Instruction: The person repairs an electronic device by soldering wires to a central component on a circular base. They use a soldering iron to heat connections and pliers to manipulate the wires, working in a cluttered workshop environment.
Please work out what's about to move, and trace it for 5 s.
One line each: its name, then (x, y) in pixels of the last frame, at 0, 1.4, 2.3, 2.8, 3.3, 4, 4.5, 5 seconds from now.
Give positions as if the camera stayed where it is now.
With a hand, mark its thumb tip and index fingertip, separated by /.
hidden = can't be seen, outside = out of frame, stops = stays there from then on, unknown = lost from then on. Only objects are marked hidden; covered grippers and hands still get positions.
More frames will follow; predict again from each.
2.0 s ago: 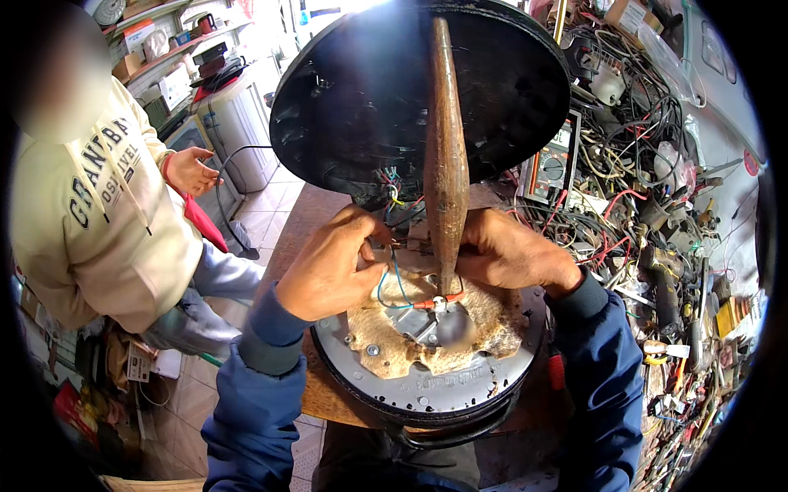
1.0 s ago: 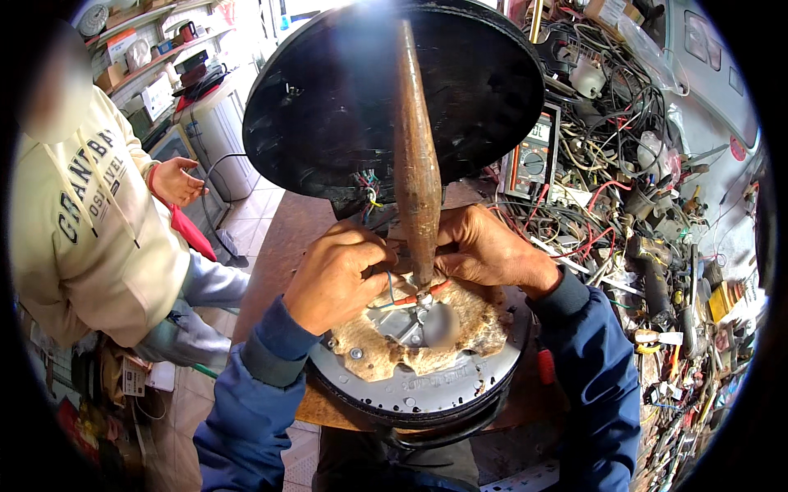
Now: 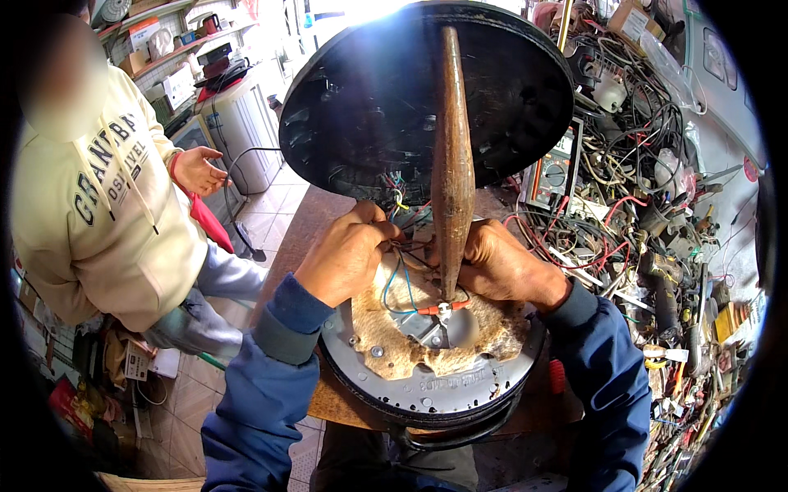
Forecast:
thin wires with beige insulating sleeve: (404, 250) (415, 258) (414, 254) (415, 252) (409, 268) (408, 276) (414, 264) (410, 263)
left hand: (375, 247)/(392, 236) (389, 264)/(388, 255) (389, 261)/(392, 248) (390, 259)/(392, 249) (379, 262)/(388, 254) (405, 293)/(394, 264) (402, 286)/(386, 263) (385, 263)/(391, 251)
right hand: (445, 274)/(430, 264) (451, 272)/(430, 258) (455, 272)/(438, 257) (463, 261)/(450, 244) (475, 268)/(455, 245) (461, 280)/(450, 267) (453, 287)/(430, 264) (454, 284)/(430, 264)

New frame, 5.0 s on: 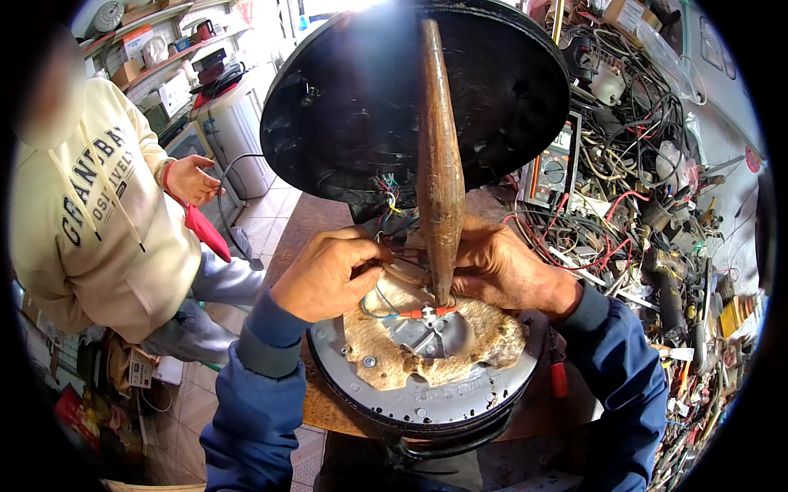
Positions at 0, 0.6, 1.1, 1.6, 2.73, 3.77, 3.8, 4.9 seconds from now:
left hand: (376, 271)/(381, 259) (377, 276)/(380, 264) (381, 275)/(379, 263) (380, 273)/(380, 261) (378, 273)/(383, 264) (402, 303)/(413, 290) (402, 302)/(414, 289) (376, 265)/(379, 253)
right hand: (448, 292)/(422, 272) (434, 292)/(412, 272) (445, 292)/(425, 277) (445, 284)/(422, 264) (428, 274)/(408, 257) (463, 289)/(443, 285) (463, 290)/(443, 286) (446, 300)/(425, 280)

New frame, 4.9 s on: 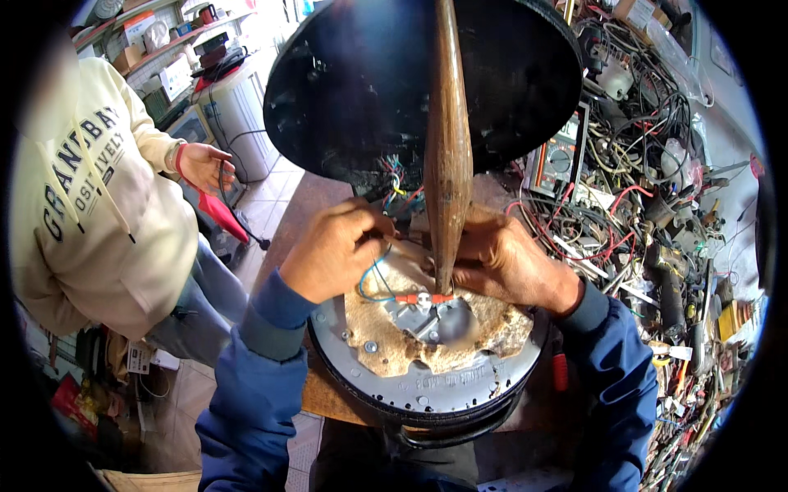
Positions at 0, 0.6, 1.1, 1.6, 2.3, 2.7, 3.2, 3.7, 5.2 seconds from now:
thin wires with beige insulating sleeve: (405, 247) (408, 238) (412, 251) (410, 253) (420, 263) (416, 261) (410, 255) (403, 267) (417, 254)
left hand: (382, 243)/(386, 231) (381, 230)/(380, 224) (384, 249)/(388, 238) (382, 252)/(380, 244) (401, 274)/(407, 258) (403, 268)/(396, 259) (389, 257)/(394, 248) (385, 271)/(389, 258) (401, 245)/(418, 226)
right hand: (452, 281)/(432, 260) (459, 271)/(465, 260) (455, 271)/(443, 251) (449, 270)/(438, 255) (450, 272)/(438, 256) (447, 274)/(427, 258) (466, 254)/(449, 236) (464, 268)/(446, 253) (447, 270)/(429, 250)

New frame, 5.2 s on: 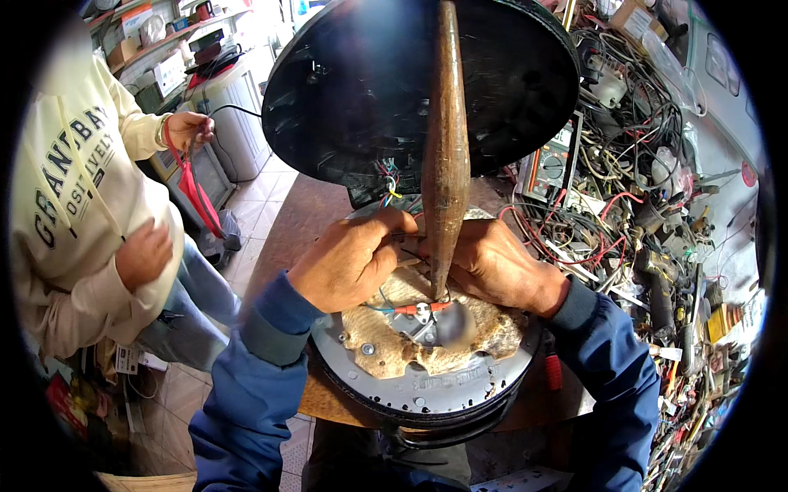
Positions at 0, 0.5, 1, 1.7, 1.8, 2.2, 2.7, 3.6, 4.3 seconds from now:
thin wires with beige insulating sleeve: (411, 258) (413, 255) (405, 257) (410, 262) (407, 265) (408, 265) (401, 273) (393, 265) (402, 257)
left hand: (395, 249)/(412, 230) (400, 249)/(412, 227) (388, 266)/(390, 256) (392, 265)/(398, 255) (392, 265)/(399, 254) (383, 273)/(387, 262) (371, 275)/(379, 265) (368, 275)/(365, 259) (378, 265)/(374, 256)
right hand: (440, 274)/(423, 254) (441, 269)/(423, 251) (435, 269)/(424, 253) (430, 265)/(419, 254) (434, 267)/(422, 255) (467, 235)/(441, 216) (461, 263)/(428, 248) (450, 270)/(431, 257) (443, 264)/(424, 246)

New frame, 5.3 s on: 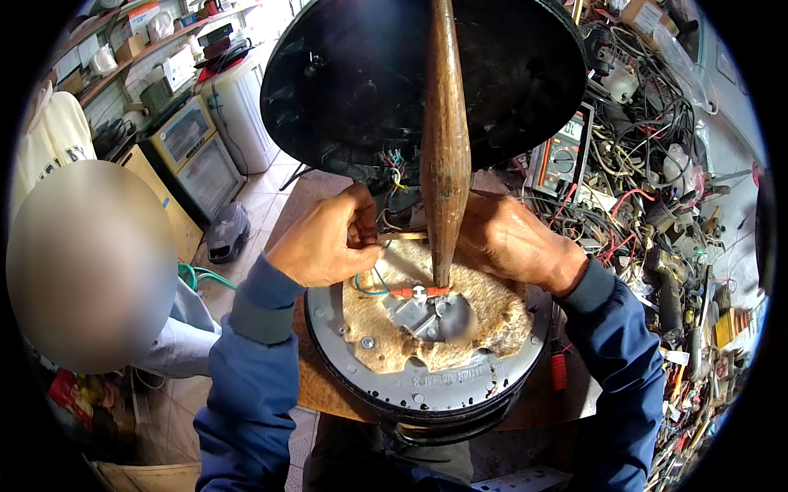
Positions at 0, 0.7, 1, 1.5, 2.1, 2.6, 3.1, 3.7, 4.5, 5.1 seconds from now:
thin wires with beige insulating sleeve: (404, 236) (401, 238) (403, 249) (403, 249) (408, 232) (412, 236) (452, 230) (436, 218) (436, 226) (446, 231)
left hand: (380, 250)/(369, 229) (297, 232)/(297, 226) (313, 229)/(311, 225) (319, 214)/(317, 212) (430, 198)/(432, 193) (440, 209)/(447, 197) (405, 263)/(408, 242) (404, 251)/(413, 231) (412, 247)/(420, 233) (412, 247)/(432, 233)
right hand: (456, 250)/(439, 230) (511, 246)/(494, 217) (569, 236)/(563, 220) (575, 234)/(572, 225) (489, 210)/(482, 194) (454, 211)/(449, 200) (475, 221)/(472, 214) (455, 238)/(450, 234) (439, 237)/(446, 240) (444, 248)/(441, 232)

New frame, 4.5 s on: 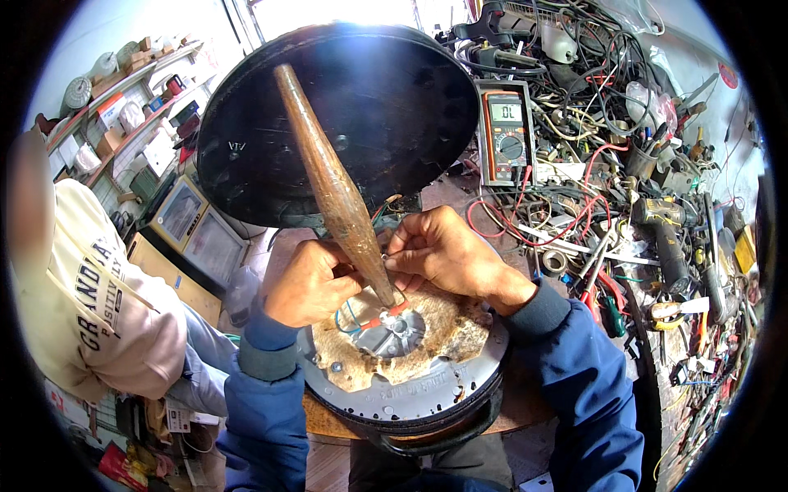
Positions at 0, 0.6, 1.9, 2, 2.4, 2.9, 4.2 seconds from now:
thin wires with beige insulating sleeve: (383, 255) (390, 257) (364, 274) (366, 273) stops
right hand: (388, 264)/(394, 265) (393, 273)/(387, 259) (406, 270)/(387, 257) (407, 269)/(392, 258) (401, 271)/(384, 252) (391, 275)/(374, 254) (403, 266)/(389, 262)

